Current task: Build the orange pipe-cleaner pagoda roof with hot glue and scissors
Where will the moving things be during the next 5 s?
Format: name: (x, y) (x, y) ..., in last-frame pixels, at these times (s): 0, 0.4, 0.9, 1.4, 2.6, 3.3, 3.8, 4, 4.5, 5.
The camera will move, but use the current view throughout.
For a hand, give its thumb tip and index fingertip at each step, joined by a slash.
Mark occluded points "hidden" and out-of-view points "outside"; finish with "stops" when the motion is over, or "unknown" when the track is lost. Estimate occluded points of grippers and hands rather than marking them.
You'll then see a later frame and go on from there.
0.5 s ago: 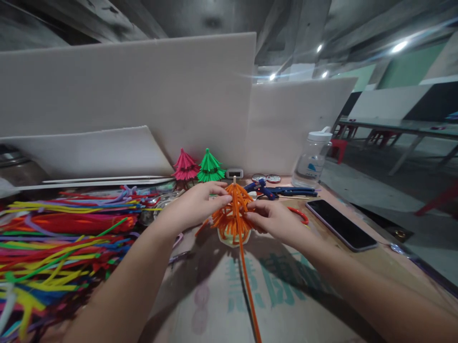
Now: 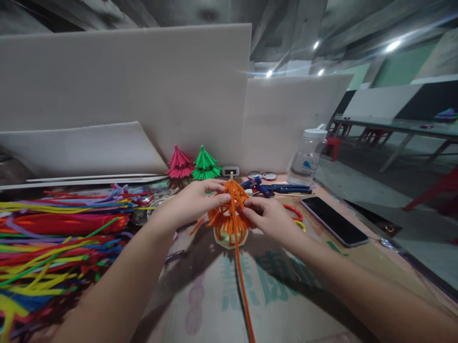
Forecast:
long orange pipe cleaner: (240, 270) (240, 270) (240, 270) (240, 270) (240, 270) (240, 270) (240, 270) (240, 270) (241, 267) (227, 272)
left hand: (234, 196)/(234, 198) (237, 194)/(236, 198) (214, 177)/(206, 182) (220, 182)/(216, 190) (244, 182)/(265, 196) (259, 216)/(257, 214) (216, 176)/(213, 182) (218, 181)/(215, 178) (212, 171)/(219, 163) (233, 182)/(237, 183)
right hand: (243, 210)/(241, 219) (244, 208)/(243, 218) (246, 208)/(242, 217) (259, 190)/(255, 197) (280, 174)/(278, 182) (259, 212)/(252, 222) (279, 194)/(275, 197) (267, 192)/(258, 195) (237, 212)/(245, 227) (227, 223)/(228, 234)

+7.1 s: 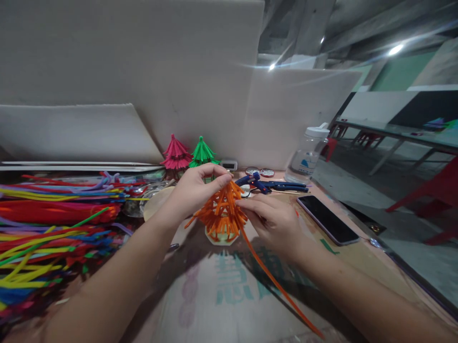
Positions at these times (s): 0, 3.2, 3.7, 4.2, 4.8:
orange pipe-cleaner pagoda: (225, 211) hidden (224, 206) (233, 209) (235, 211)
long orange pipe cleaner: (265, 268) (228, 294) stops

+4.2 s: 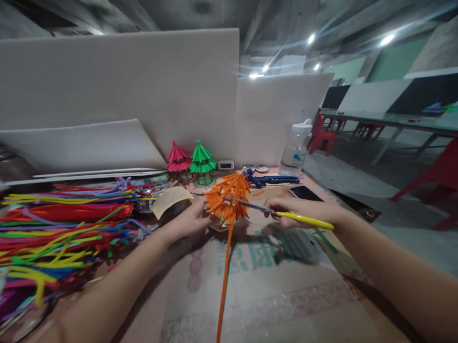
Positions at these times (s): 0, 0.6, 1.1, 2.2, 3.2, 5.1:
orange pipe-cleaner pagoda: (228, 200) (230, 201) (222, 197) (222, 198) (227, 200) (215, 207)
long orange pipe cleaner: (226, 265) (226, 265) (226, 265) (222, 275) (268, 265) (264, 248)
red and yellow scissors: (283, 214) (282, 215) (287, 197) (274, 206) (274, 206) (279, 209)
right hand: (278, 225)/(270, 220) (265, 224)/(268, 221) (281, 209)/(272, 202) (243, 246)/(240, 248) (246, 222)/(246, 217) (275, 227)/(274, 217)

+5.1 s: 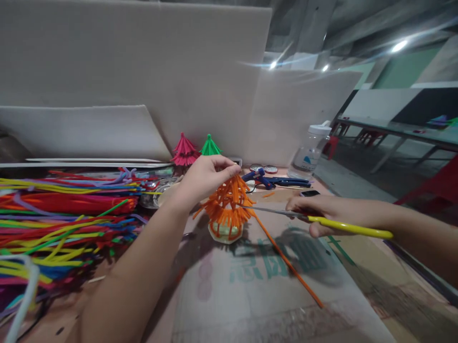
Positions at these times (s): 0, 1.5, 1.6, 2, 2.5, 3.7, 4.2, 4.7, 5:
long orange pipe cleaner: (283, 255) (283, 255) (283, 255) (283, 255) (283, 255) (283, 227) (265, 238) (263, 246) (270, 223)
red and yellow scissors: (311, 218) (286, 211) (286, 211) (303, 231) (284, 204) hidden (289, 204) stops
left hand: (241, 168)/(238, 174) (246, 171)/(241, 178) (246, 171)/(241, 178) (239, 167)/(236, 172) (240, 165)/(236, 168) (240, 165)/(239, 167) (240, 170)/(239, 172) (242, 175)/(237, 184) (239, 168)/(233, 166)
right hand: (303, 237)/(296, 224) (278, 225)/(278, 221) (279, 225)/(278, 221) (299, 250)/(288, 236) (284, 211)/(277, 199) (260, 193)/(264, 198) (244, 189)/(246, 196) (240, 191)/(244, 199) (261, 174)/(264, 184)

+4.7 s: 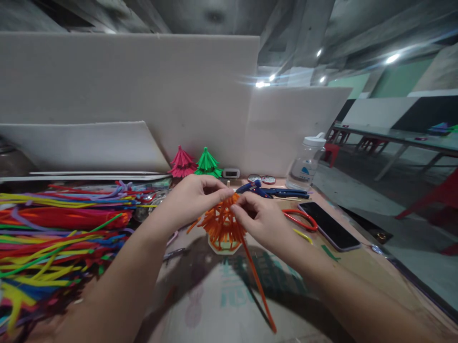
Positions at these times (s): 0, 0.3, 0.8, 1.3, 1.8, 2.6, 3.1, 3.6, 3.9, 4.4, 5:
long orange pipe cleaner: (253, 269) (260, 243) (280, 257) stops
blue hot glue gun: (251, 188) (251, 188) (251, 188) (254, 187) (256, 186) (280, 178) (260, 197) stops
left hand: (233, 192)/(229, 200) (231, 184)/(227, 181) (227, 182)/(226, 187) (225, 181)/(224, 185) (225, 183)/(227, 186) (225, 182)/(224, 187) (225, 183)/(226, 186) stops
right hand: (232, 207)/(237, 215) (253, 190)/(257, 200) (251, 192)/(255, 199) (263, 192)/(265, 186) (256, 195)/(258, 194) (271, 189)/(268, 192) (260, 215)/(266, 212) (258, 217)/(267, 213) (259, 215)/(265, 211) (257, 216)/(261, 208) (253, 219)/(257, 211)

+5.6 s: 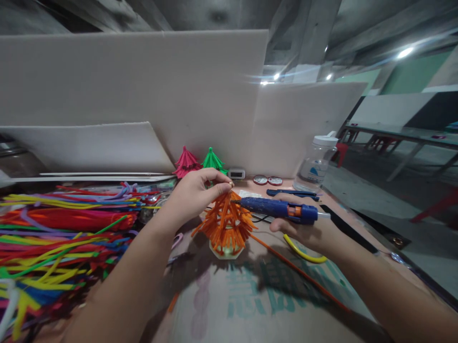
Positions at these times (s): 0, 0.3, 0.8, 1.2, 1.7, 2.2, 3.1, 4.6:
blue hot glue gun: (277, 209) (276, 209) (273, 212) (273, 215) (270, 217) (273, 216) (273, 215) (281, 206)
right hand: (267, 230)/(271, 217) (267, 229)/(267, 216) (264, 234)/(272, 224) (263, 236)/(268, 222) (262, 238)/(266, 226) (265, 233)/(269, 222) (263, 234)/(269, 218) (270, 225)/(273, 211)

